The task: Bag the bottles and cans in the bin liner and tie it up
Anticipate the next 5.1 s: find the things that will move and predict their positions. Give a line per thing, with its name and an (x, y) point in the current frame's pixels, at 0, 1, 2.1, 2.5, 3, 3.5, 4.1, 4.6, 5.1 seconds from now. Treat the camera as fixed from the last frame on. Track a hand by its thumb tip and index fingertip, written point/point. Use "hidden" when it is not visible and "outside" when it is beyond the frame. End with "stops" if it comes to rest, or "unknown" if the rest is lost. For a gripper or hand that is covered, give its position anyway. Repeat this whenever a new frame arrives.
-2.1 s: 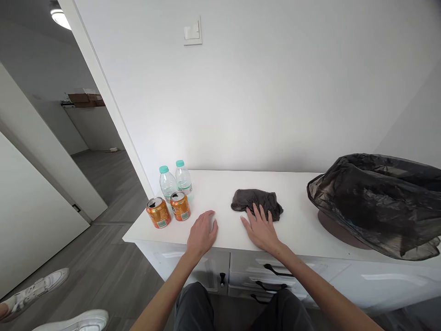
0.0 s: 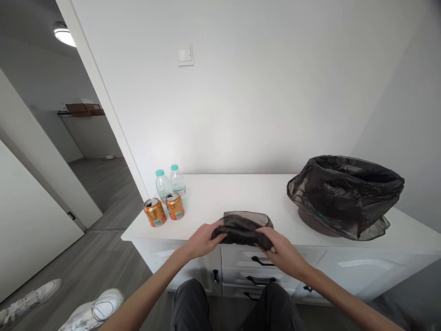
spare black plastic bag: (243, 230) (240, 224) (275, 191) (282, 190) (292, 190) stops
brown waste bin: (334, 207) (334, 207) (334, 207) (334, 207) (329, 206) (267, 203) (248, 197) stops
black bin liner: (345, 194) (345, 194) (345, 194) (345, 194) (338, 195) (271, 196) (249, 190) stops
left hand: (225, 234)/(229, 229) (218, 218)/(221, 210) (209, 213)/(210, 212) (209, 214)/(211, 213) (210, 215)/(211, 216) (209, 217)/(210, 217) (207, 222)/(210, 221) (168, 169)/(162, 162) (168, 209)/(154, 196)
right hand: (263, 242)/(253, 234) (262, 222)/(266, 217) (259, 194)/(262, 185) (266, 193)/(269, 188) (325, 180)/(332, 171) (269, 189)/(274, 193) (285, 214)/(286, 207) (288, 215)/(286, 213) (289, 215)/(286, 213)

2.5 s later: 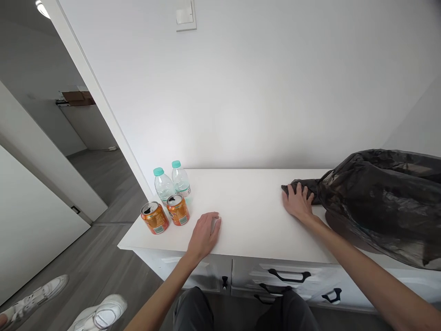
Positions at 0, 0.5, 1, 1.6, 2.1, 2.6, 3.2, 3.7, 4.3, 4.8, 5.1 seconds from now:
spare black plastic bag: (305, 190) (318, 191) stops
brown waste bin: (372, 219) (379, 218) (299, 215) (266, 202) stops
black bin liner: (387, 204) (388, 202) (299, 202) (269, 194) stops
clear bottle with teal cap: (181, 182) (181, 182) (181, 182) (181, 182) (181, 182) (181, 182) (181, 182) (189, 179) (269, 165) (266, 183) hidden
left hand: (219, 221)/(220, 219) (220, 224)/(220, 223) (219, 226)/(220, 225) (217, 235)/(221, 232) (166, 168)/(158, 159) (168, 217)/(152, 198) (176, 169)/(164, 152) (196, 166)/(195, 160) (297, 155)/(290, 146) (291, 186)/(271, 153) (273, 232)/(255, 178)
right hand: (285, 194)/(288, 187) (400, 189)/(403, 175) (317, 205)/(317, 206) (323, 229)/(321, 218) (318, 225)/(313, 220) (319, 225)/(314, 221) (316, 225)/(311, 221) stops

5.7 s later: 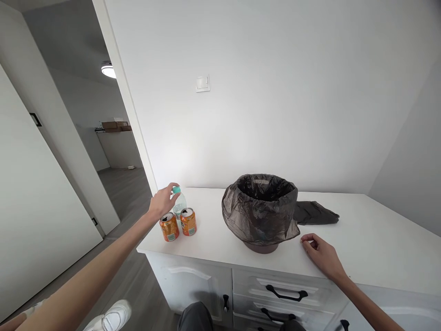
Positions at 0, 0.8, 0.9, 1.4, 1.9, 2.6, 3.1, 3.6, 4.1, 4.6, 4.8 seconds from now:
clear bottle with teal cap: (178, 201) (291, 172) (290, 179) hidden hidden hidden hidden hidden hidden hidden hidden
orange drink can: (188, 222) (188, 222) (188, 222) (188, 222) (198, 204) (255, 198) (255, 198) hidden hidden hidden hidden
orange drink can: (170, 227) (170, 227) (170, 227) (170, 227) (170, 227) (170, 227) (186, 197) (262, 186) (256, 192) stops
left hand: (181, 192)/(180, 187) (282, 176)/(286, 168) (283, 188)/(289, 183) (218, 176)/(215, 176) (203, 202)/(200, 190) (201, 188)/(194, 181) (185, 192)/(181, 186) (256, 170)/(248, 163) (204, 223)/(202, 215) (207, 230)/(203, 219) (207, 231)/(204, 219)

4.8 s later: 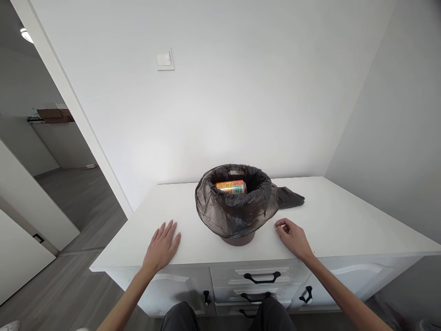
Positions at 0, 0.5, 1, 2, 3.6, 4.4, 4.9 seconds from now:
black bin liner: (236, 202) (236, 202) (236, 202) (234, 200) (229, 186) (220, 183) (222, 179)
right hand: (279, 227)/(276, 227) (279, 227)/(276, 227) (279, 227)/(276, 227) (261, 173)/(259, 181) (266, 182)/(256, 179) (216, 160)/(223, 172) (227, 138)/(235, 159)

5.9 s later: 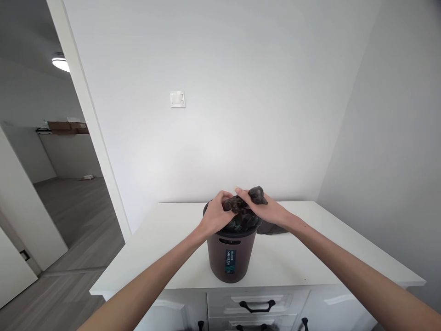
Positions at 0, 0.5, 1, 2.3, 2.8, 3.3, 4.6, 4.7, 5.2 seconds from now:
brown waste bin: (230, 245) (230, 245) (230, 245) (229, 244) (228, 231) (221, 219) stops
black bin liner: (238, 215) (244, 214) (237, 213) (241, 189) (316, 227) (301, 239) (311, 252) stops
left hand: (239, 211)/(237, 200) (241, 212)/(243, 221) (236, 188)/(237, 195) (234, 240)/(212, 207) (233, 230)/(222, 224) (226, 218)/(217, 213) (201, 237)/(193, 221) (186, 246)/(181, 236) (180, 251)/(176, 248)
right hand: (235, 193)/(239, 208) (248, 197)/(246, 196) (247, 201)/(238, 202) (257, 159)/(259, 166) (348, 209)/(350, 213) (327, 241)/(328, 242) (249, 247)/(252, 239) (250, 240)/(256, 233) (250, 244)/(253, 238)

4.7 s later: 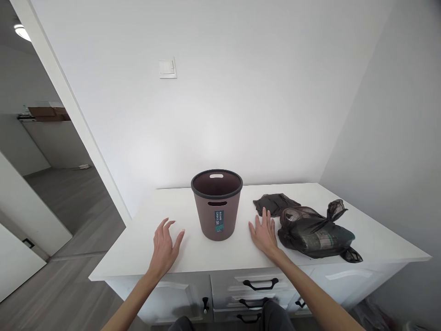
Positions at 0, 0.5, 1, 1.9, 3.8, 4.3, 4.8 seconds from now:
spare black plastic bag: (275, 204) (275, 204) (256, 287) (258, 324) (275, 291) (274, 277) (187, 239)
left hand: (183, 233)/(177, 223) (177, 238)/(173, 236) (230, 271)/(231, 249) (224, 274)/(225, 291) outside (202, 313)/(208, 263) (157, 269)/(167, 240)
right hand: (251, 223)/(257, 217) (251, 228)/(254, 222) (283, 269)/(272, 266) (287, 280)/(269, 265) (360, 272)/(329, 250) outside/(437, 260) (196, 251)/(185, 229)

